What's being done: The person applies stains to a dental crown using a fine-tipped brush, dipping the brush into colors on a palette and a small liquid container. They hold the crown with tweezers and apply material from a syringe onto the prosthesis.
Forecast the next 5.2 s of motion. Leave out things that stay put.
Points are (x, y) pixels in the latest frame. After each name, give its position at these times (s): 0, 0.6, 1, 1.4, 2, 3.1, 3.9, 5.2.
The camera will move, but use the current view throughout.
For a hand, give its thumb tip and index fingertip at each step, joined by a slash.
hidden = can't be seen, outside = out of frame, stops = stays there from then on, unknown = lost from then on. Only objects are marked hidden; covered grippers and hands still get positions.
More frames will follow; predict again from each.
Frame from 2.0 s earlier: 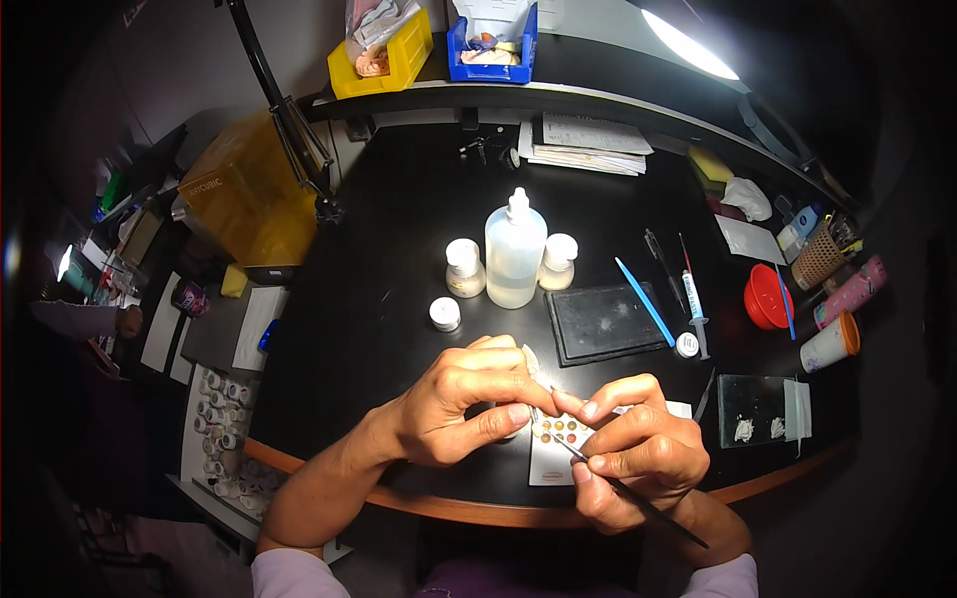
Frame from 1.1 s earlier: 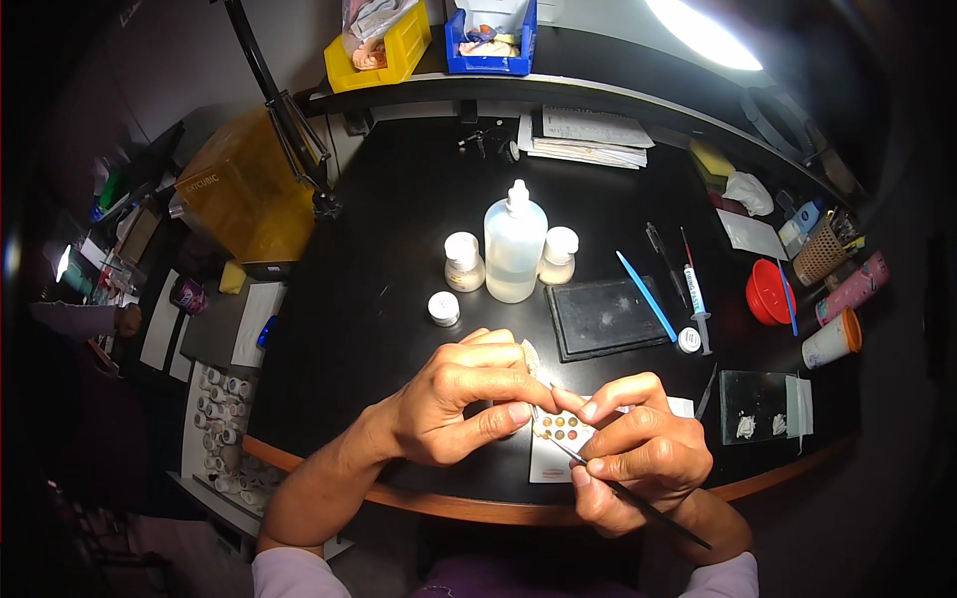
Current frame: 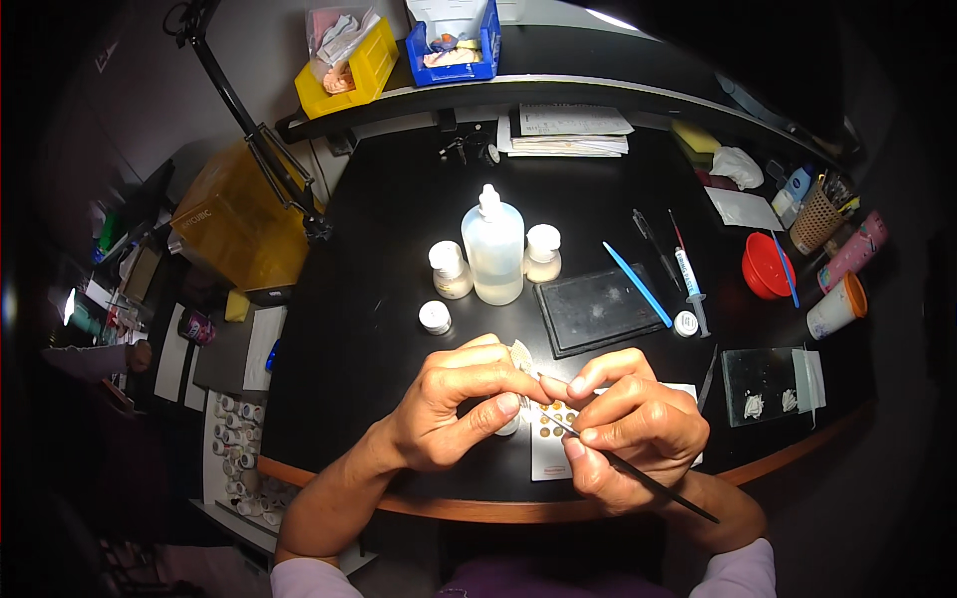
fine-tipped black brush: (628, 468) (626, 479) (630, 489) (632, 491) (630, 491) (624, 481) (634, 479) (605, 477)
right hand: (569, 446)/(588, 441) (566, 455)/(588, 455) (574, 463)/(598, 466) (575, 461)/(603, 468) (571, 465)/(599, 469) (563, 459)/(580, 459) stops

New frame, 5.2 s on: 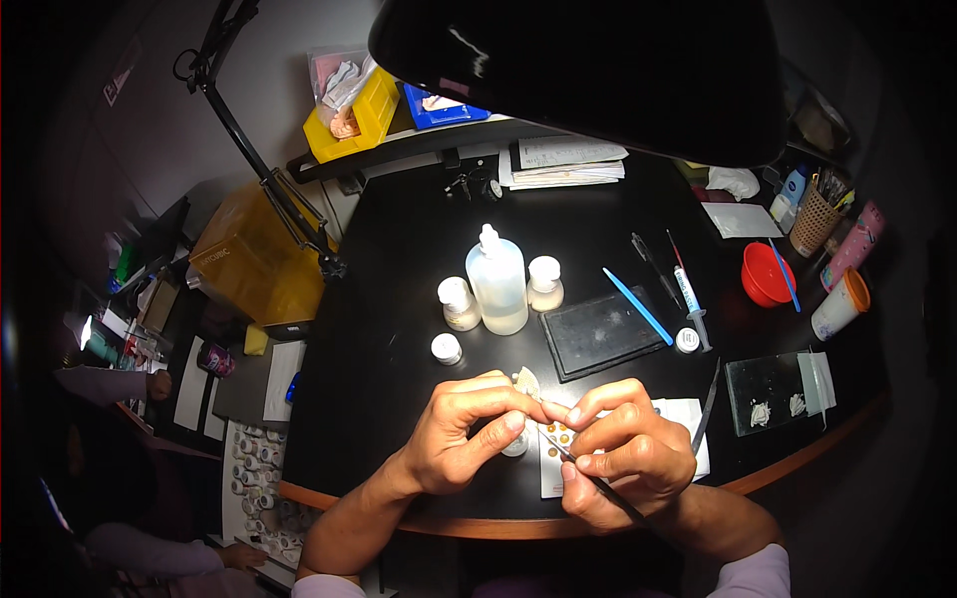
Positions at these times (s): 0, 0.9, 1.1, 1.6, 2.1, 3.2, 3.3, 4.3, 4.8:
fine-tipped black brush: (606, 489) (654, 485) (651, 456) (590, 463) (583, 464) (667, 415) (672, 409) (696, 385) (672, 407)
white dental crown: (529, 423) (521, 411) (518, 408) (511, 401) (517, 402) (548, 375) (549, 373) (556, 378) (559, 380)
left hand: (523, 420)/(548, 414) (510, 408)/(531, 402) (493, 390)/(513, 383) (489, 391)/(509, 380) (494, 391)/(513, 383) (516, 382)/(525, 381) (518, 382)/(527, 383) (519, 383)/(512, 402) (531, 390)/(541, 386)
right hand: (564, 469)/(583, 467) (596, 452)/(615, 447) (604, 441)/(615, 443) (544, 454)/(534, 445) (537, 453)/(527, 445) (639, 408)/(642, 384) (648, 402)/(651, 378) (694, 376)/(681, 357) (657, 401)/(655, 400)

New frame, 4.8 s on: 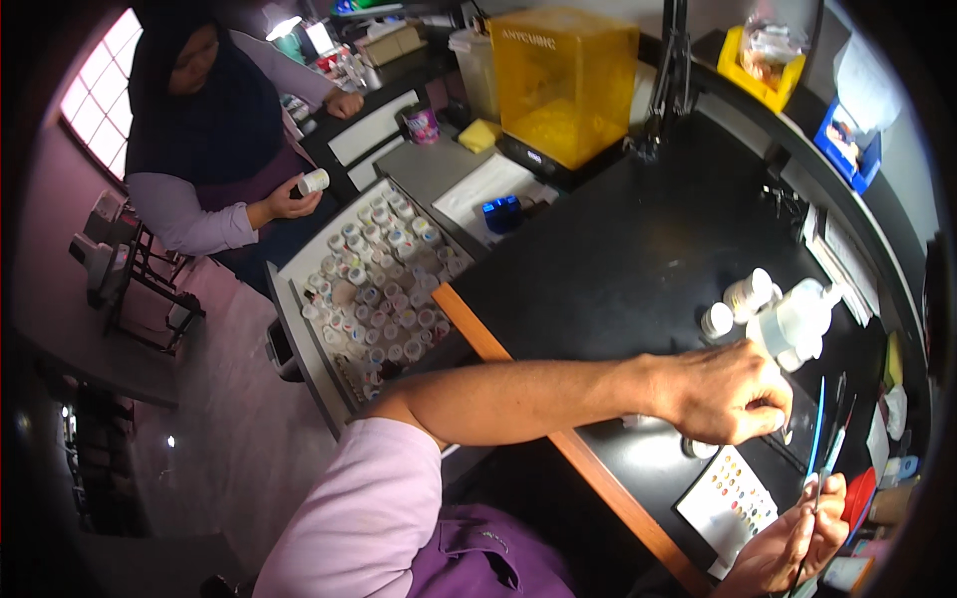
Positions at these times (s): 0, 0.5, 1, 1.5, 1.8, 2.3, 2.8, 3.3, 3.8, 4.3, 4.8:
fine-tipped black brush: (812, 523) (804, 537) (813, 520) (815, 522) (812, 526) (772, 567) (750, 566) stops
white dental crown: (788, 437) (782, 439) (786, 441) (785, 439) (786, 445) (765, 447) (755, 456) (750, 462) stops
left hand: (771, 425)/(767, 425) (769, 430)/(764, 435) (771, 428)/(767, 431) (772, 426)/(765, 431) (772, 434)/(769, 439) (759, 440)/(778, 440) (756, 455)/(770, 450) (748, 453)/(766, 456) (751, 456)/(768, 457) (752, 454)/(762, 451) (758, 460)/(769, 457)
right hand: (809, 511)/(812, 509) (805, 506)/(817, 506) (806, 515)/(820, 507) (813, 509)/(817, 507) (811, 513)/(813, 510) (768, 514)/(784, 523) (741, 503)/(762, 521) (740, 507)/(757, 524) (740, 508)/(757, 526) (740, 501)/(761, 514) (745, 509)/(762, 521)

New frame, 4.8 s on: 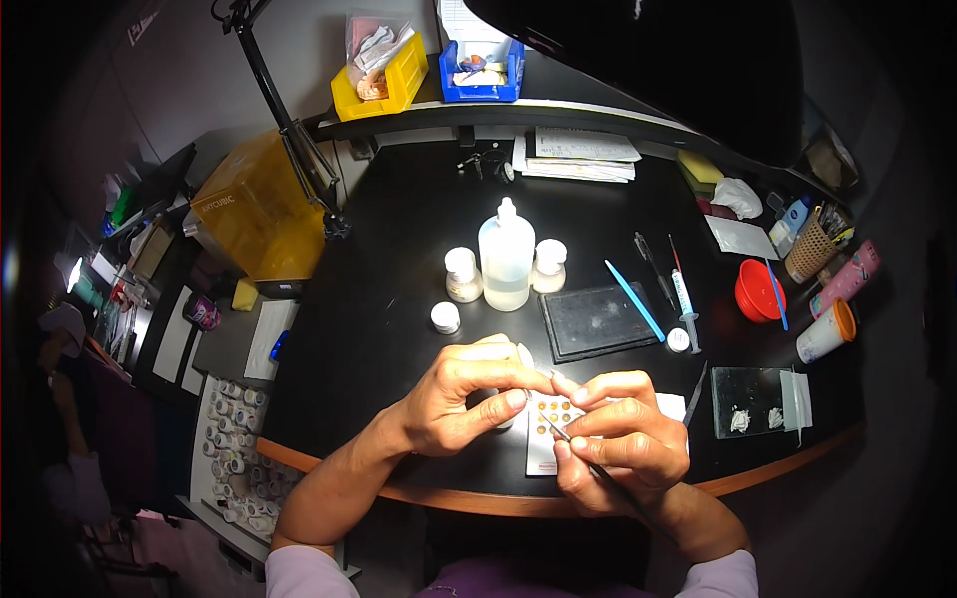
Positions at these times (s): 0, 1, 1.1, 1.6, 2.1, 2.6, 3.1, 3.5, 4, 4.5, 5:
fine-tipped black brush: (607, 480) (713, 482) (708, 484) (704, 482) (707, 483) (706, 485) (703, 484) (703, 488) (646, 493) (602, 491) (598, 490)
white dental crown: (534, 407) (505, 390) (504, 392) (505, 398) (507, 398) (511, 400) (515, 399) (517, 400) (526, 402) (531, 404) (531, 409)
metal tweezers: (529, 395) (501, 377) (501, 379) (503, 384) (504, 384) (507, 387) (511, 386) (512, 388) (520, 392) stops
left hand: (527, 404)/(552, 387) (502, 382)/(527, 363) (505, 383)/(528, 365) (508, 390)/(528, 369) (509, 391)/(528, 371) (511, 394)/(529, 373) (512, 392)/(533, 374) (512, 395)/(533, 375) (516, 400)/(548, 383) (521, 403)/(551, 388) (518, 407)/(545, 392)
right hand: (559, 446)/(573, 447) (675, 461)/(688, 468) (667, 466)/(679, 474) (664, 463)/(668, 472) (668, 462)/(674, 471) (665, 463)/(672, 471) (664, 462)/(668, 469) (670, 464)/(676, 471) (605, 464)/(621, 456) (547, 446)/(569, 448) (547, 450)/(569, 454)

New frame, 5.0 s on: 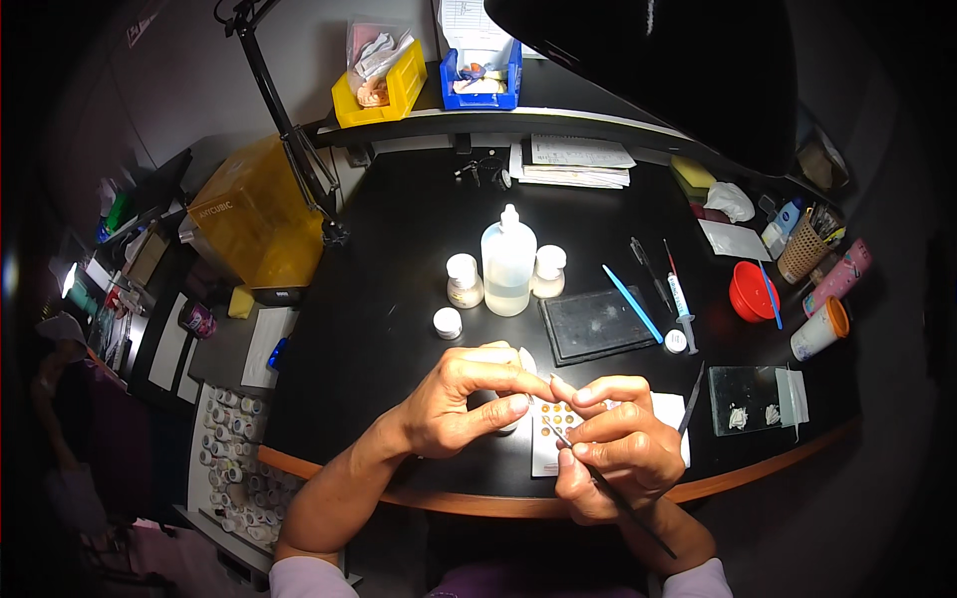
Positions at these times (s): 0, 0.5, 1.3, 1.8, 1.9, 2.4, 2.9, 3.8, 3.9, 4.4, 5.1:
white dental crown: (537, 411) (537, 417) (532, 427) (530, 429) (529, 430) (531, 423) (535, 426) stops

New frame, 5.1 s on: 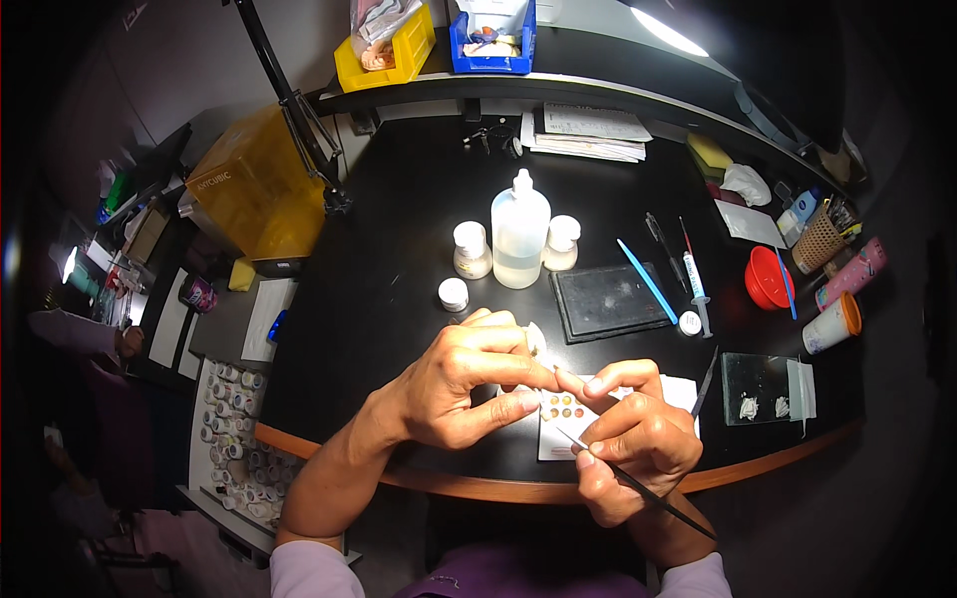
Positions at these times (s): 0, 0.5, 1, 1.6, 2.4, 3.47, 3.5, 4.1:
fine-tipped black brush: (632, 483) (629, 479) (654, 466) (659, 455) (605, 466) (614, 470) stops
white dental crown: (546, 413) (545, 411) (534, 374) (506, 342) (523, 374) (523, 383) stops
metal tweezers: (541, 398) (539, 396) (528, 364) (498, 332) (518, 366) stops
left hand: (531, 405)/(563, 382) (532, 406)/(560, 383) (523, 376)/(545, 354) (498, 343)/(523, 326) (520, 376)/(539, 363) stops
right hand: (581, 448)/(600, 450) (577, 445)/(594, 447) (598, 432)/(616, 435) (594, 413)/(616, 415) (551, 426)/(573, 424) (557, 424)/(577, 422) stops

